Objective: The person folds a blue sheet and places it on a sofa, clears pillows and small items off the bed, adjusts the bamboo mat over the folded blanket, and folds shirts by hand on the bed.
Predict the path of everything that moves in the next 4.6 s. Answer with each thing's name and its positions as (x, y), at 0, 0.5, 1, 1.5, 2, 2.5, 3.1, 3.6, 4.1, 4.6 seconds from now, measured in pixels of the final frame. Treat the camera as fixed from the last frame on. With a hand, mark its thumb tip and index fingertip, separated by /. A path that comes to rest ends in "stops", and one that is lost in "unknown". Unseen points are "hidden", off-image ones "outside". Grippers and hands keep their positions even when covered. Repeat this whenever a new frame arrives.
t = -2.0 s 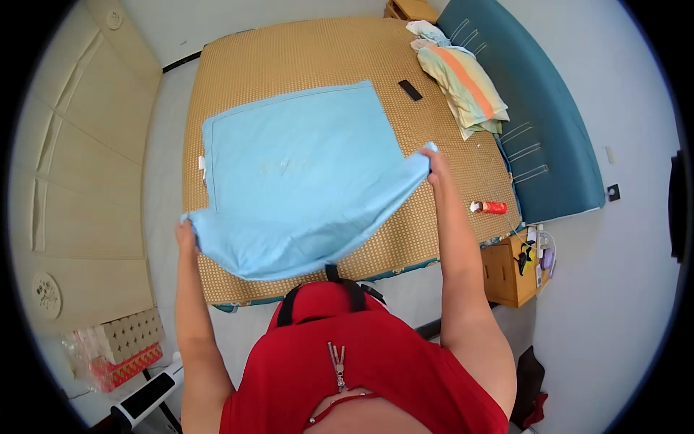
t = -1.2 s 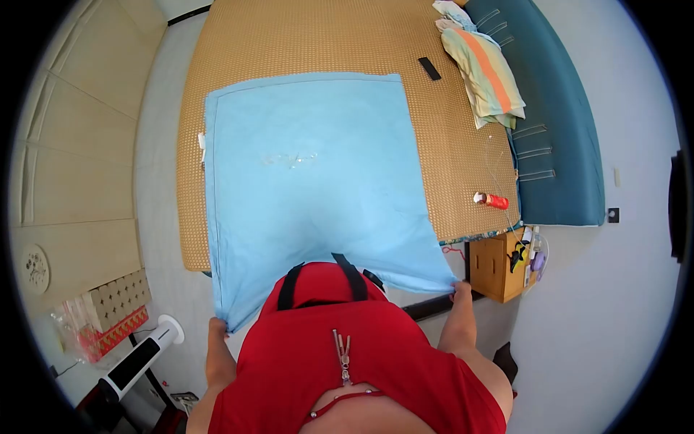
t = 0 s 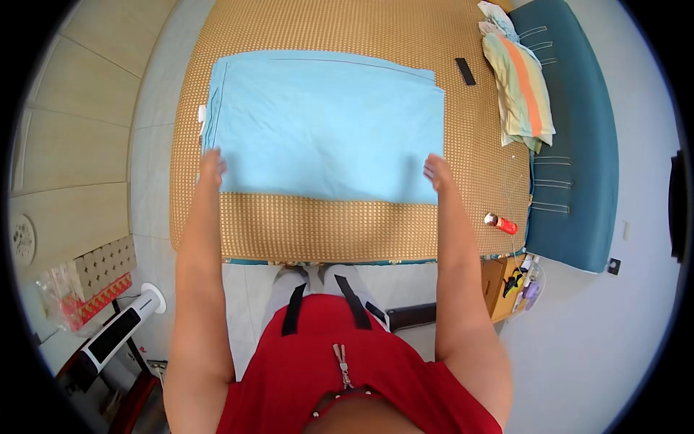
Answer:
light blue sheet: (323, 128) (325, 128) (329, 138) (323, 192) (329, 185) (332, 184) (343, 175) (327, 179) (311, 184) (308, 191)
left hand: (215, 147)/(214, 147) (252, 187)/(257, 193) (239, 192)/(239, 195) (239, 264)/(239, 267) (258, 166)/(259, 145) (262, 146)/(267, 126) (219, 126)/(225, 118) (253, 180)/(247, 163) (237, 243)/(232, 251) (226, 238)/(223, 238)
right hand: (431, 156)/(429, 154) (399, 199)/(396, 201) (411, 196)/(413, 198) (402, 263)/(402, 266) (421, 183)/(427, 168) (410, 152)/(406, 141) (440, 147)/(437, 140) (420, 181)/(432, 171) (419, 233)/(431, 237) (399, 269)/(399, 269)

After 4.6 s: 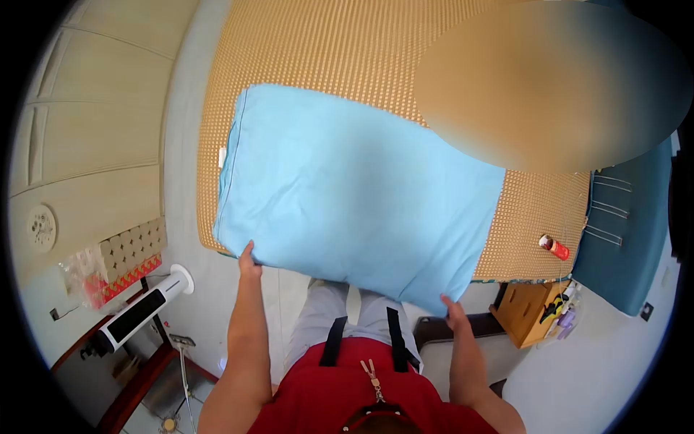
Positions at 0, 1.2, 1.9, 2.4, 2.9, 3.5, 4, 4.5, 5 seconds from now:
light blue sheet: (352, 195) (365, 204) (338, 203) (339, 209) (350, 204) (370, 202) (382, 197) (385, 190) (380, 193)
left hand: (254, 243)/(252, 240) (231, 226)/(236, 220) (225, 238)/(225, 229) (235, 247)/(238, 245) (237, 248)/(237, 242) (304, 272)/(310, 263) (327, 306)/(332, 307) (333, 309)/(340, 307) (331, 285)/(338, 271)
right hand: (444, 295)/(444, 292) (436, 318)/(437, 311) (463, 302)/(468, 293) (478, 298)/(483, 293) (464, 295)/(475, 286) (412, 284)/(433, 265) (397, 299)/(413, 270) (392, 301)/(396, 288) (410, 301)/(439, 278)

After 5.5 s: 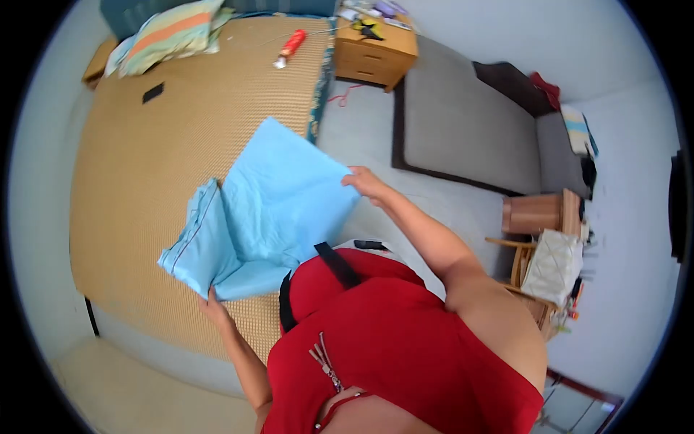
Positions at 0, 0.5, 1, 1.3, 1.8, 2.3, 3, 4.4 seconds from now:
light blue sheet: (266, 217) (312, 191) (455, 103) (474, 124) (449, 149) (452, 120) stops
left hand: (210, 287)/(204, 279) (276, 221)/(267, 208) (506, 46)/(501, 38) (482, 56)/(478, 51) (439, 145)/(432, 145) (394, 152)/(387, 153) (299, 184)/(294, 186) (300, 78)/(298, 85)
right hand: (344, 181)/(339, 180) (462, 142)/(454, 139) (585, 128)/(579, 122) (571, 188)/(567, 184) (521, 198)/(521, 197) (508, 93)/(505, 90) (380, 107)/(374, 106) (294, 42)/(286, 40)

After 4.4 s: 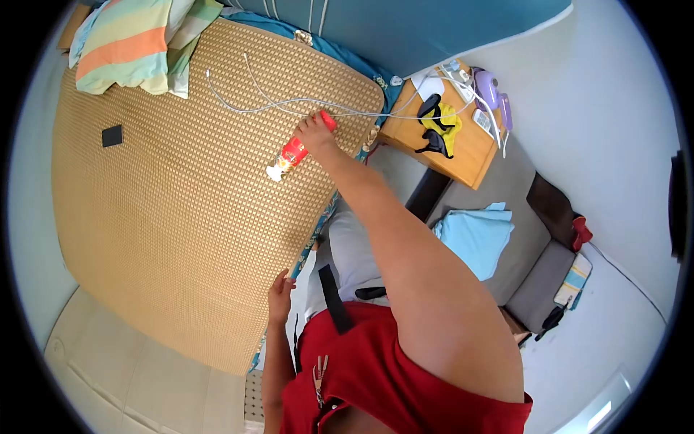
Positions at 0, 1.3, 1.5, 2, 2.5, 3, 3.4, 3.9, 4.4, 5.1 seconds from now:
red bottle: (299, 146) (475, 145) stops
white charging cables: (309, 106) (309, 106) (309, 106) (322, 139) (524, 138) (485, 144) stops
orange-striped pillow: (128, 46) (128, 46) (128, 46) (128, 46) (128, 46) (128, 46) (128, 46) (128, 46) (164, 45) (141, 71)
green-striped pillow: (192, 38) (192, 38) (192, 38) (192, 38) (192, 38) (192, 38) (192, 38) (192, 38) (185, 39) (180, 55)
left hand: (289, 280)/(287, 272) (285, 269)/(284, 260) (283, 266)/(282, 258) (280, 269)/(280, 261) (273, 271)/(273, 262) (273, 275)/(271, 267) (265, 275)/(263, 269) (264, 244)/(263, 240) (281, 253)/(281, 250) (260, 227)/(263, 224)
right hand: (310, 143)/(299, 128) (386, 138)/(384, 123) (351, 128)/(345, 111) (340, 146)/(339, 143) (569, 156)/(563, 156) (506, 144)/(515, 141) (339, 137)/(337, 123) (212, 113)/(218, 108) (174, 94)/(178, 93) (198, 120)/(207, 119)

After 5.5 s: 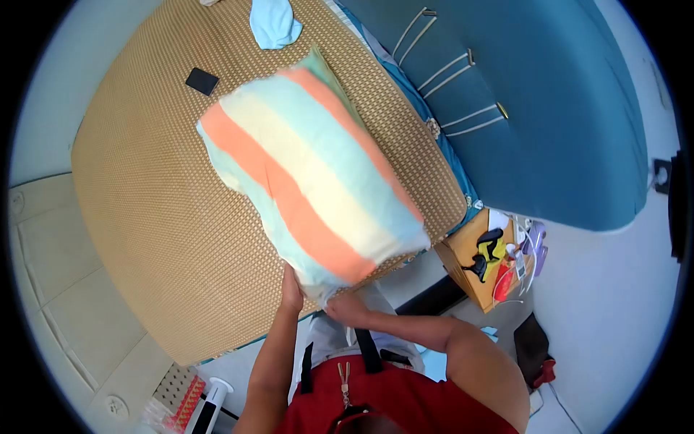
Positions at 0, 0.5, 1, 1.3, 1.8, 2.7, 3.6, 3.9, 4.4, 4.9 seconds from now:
orange-striped pillow: (309, 179) (302, 275) (299, 310) (290, 322) (267, 382) (282, 418) (332, 274) (327, 261) (331, 295) (303, 392)
green-striped pillow: (331, 85) (368, 299) (368, 299) (368, 299) (368, 299) (368, 299) (368, 299) (368, 299) (398, 293) (355, 383)
left hand: (287, 262)/(300, 255) (300, 315)/(303, 304) (287, 334)/(290, 318) (268, 331)/(271, 316) (263, 323)/(246, 306) (210, 338)/(210, 340) (309, 310)/(297, 284) (316, 312)/(303, 287) (302, 315)/(294, 297) (248, 338)/(261, 327)
right hand: (329, 309)/(335, 309) (376, 279)/(383, 269) (376, 306)/(374, 297) (350, 326)/(348, 313) (343, 366)/(349, 355) (339, 390)/(340, 382) (405, 287)/(414, 281) (399, 282)/(404, 275) (384, 316)/(384, 311) (305, 402)/(315, 396)

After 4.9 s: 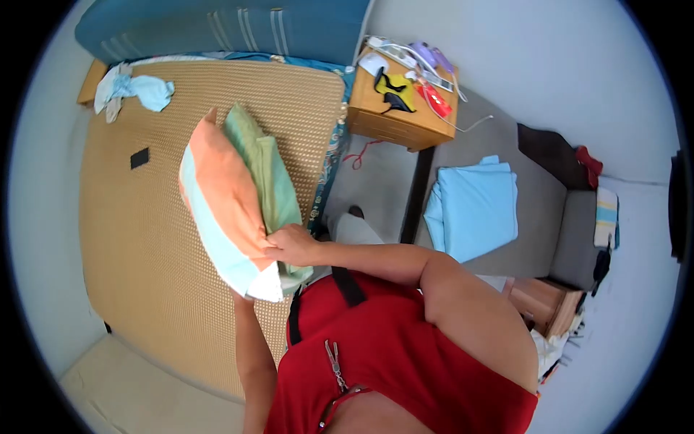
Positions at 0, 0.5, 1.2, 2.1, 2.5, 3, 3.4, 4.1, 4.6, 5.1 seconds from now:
orange-striped pillow: (228, 206) (309, 215) (504, 203) (450, 163) stops
green-striped pillow: (269, 179) (395, 194) (567, 242) hidden hidden hidden hidden hidden hidden hidden
black smartphone: (140, 158) (140, 158) (140, 158) (140, 158) (140, 158) (140, 158) (140, 158) (140, 158) (137, 160) (155, 162)
light blue shirt: (146, 91) (146, 91) (146, 91) (146, 91) (146, 91) (146, 91) (146, 91) (146, 91) (140, 134) (141, 134)
left hand: (233, 261)/(243, 250) (322, 253)/(338, 246) (456, 245)/(452, 228) (303, 269)/(301, 262) (255, 260)/(256, 256) (245, 261)/(236, 263) (191, 199)/(184, 212) (171, 195)/(166, 209) unknown
right hand: (267, 250)/(281, 247) (387, 248)/(395, 246) (515, 277)/(510, 281) (430, 236)/(428, 231) (351, 209)/(349, 203) (271, 187)/(265, 179) (223, 175)/(213, 167) (156, 121)/(150, 115) (140, 160)/(136, 149) (161, 160)/(155, 148)

